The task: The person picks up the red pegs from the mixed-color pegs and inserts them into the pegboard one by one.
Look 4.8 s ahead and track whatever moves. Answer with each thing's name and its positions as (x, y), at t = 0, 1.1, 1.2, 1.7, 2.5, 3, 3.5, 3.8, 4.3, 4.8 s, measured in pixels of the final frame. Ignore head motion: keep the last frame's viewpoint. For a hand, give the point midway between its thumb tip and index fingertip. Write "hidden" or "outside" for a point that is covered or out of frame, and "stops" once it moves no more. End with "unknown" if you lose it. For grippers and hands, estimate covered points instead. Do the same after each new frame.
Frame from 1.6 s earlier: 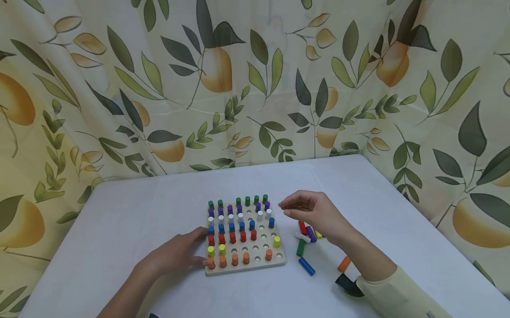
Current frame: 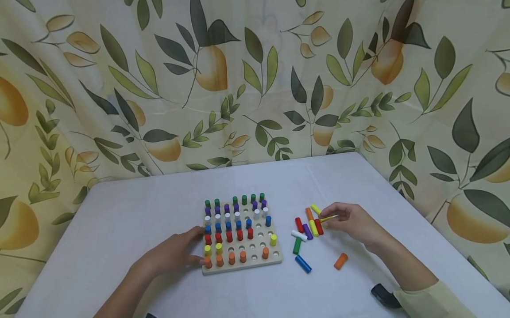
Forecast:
red peg: (319, 227) (319, 226) (319, 227) (318, 223) (321, 212) (323, 203) (322, 205) (322, 203) (318, 205) (311, 205)
right hand: (329, 220) (324, 226) (325, 228) (320, 220) (327, 208) (326, 203) (324, 205) (324, 204) (320, 205) (313, 206)

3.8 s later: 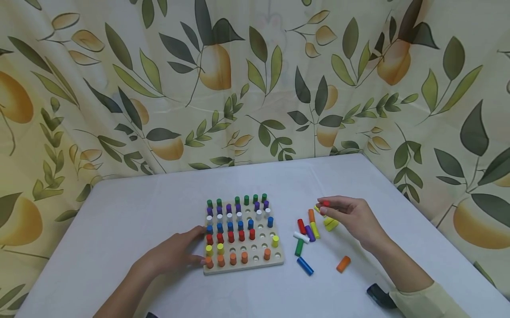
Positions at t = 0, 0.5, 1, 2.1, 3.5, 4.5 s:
red peg: (325, 205) (321, 206) (314, 207) (299, 206) (285, 207) (277, 216)
right hand: (328, 206) (323, 207) (316, 208) (302, 206) (288, 206) (281, 215)

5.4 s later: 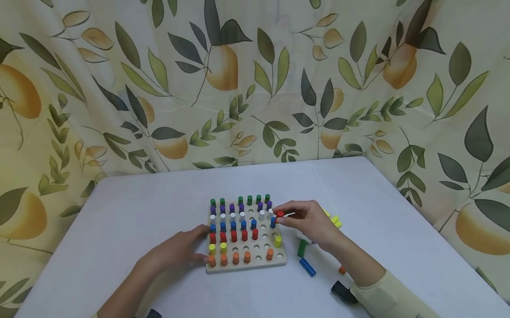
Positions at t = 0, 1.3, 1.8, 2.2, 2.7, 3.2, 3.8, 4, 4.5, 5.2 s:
red peg: (280, 216) (272, 213) (269, 214) (264, 218) (266, 224) (266, 228) (267, 231) stops
right hand: (284, 216) (277, 213) (274, 214) (270, 216) (271, 223) (272, 226) (273, 229) stops

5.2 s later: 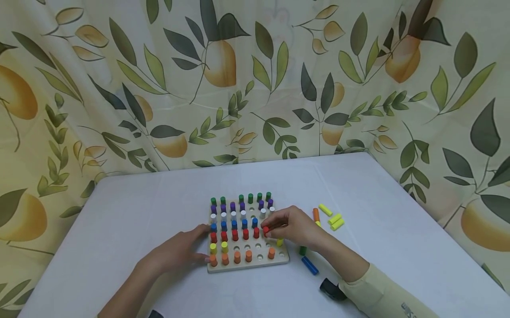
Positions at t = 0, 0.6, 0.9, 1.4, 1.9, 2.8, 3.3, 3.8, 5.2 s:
right hand: (273, 230) (273, 229) (273, 228) (274, 227) (279, 221) (300, 207) (313, 214) (329, 218) (314, 218)

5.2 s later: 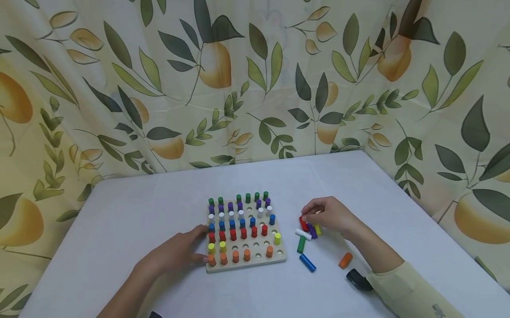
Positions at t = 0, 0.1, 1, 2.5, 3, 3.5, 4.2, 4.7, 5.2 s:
red peg: (304, 223) (304, 224) (300, 220) (295, 210) (295, 211) (291, 213) (284, 217) (280, 219) (277, 221)
right hand: (311, 216) (312, 216) (307, 222) (303, 210) (303, 210) (299, 212) (291, 215) (287, 218) (283, 219)

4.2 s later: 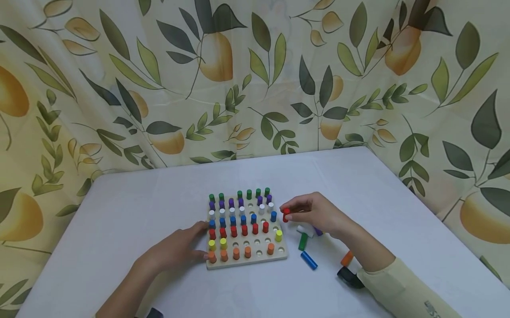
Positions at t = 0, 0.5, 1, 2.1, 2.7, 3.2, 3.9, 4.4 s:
red peg: (286, 215) (282, 217) (279, 219) (277, 224) stops
right hand: (293, 213) (289, 215) (285, 217) (284, 222) stops

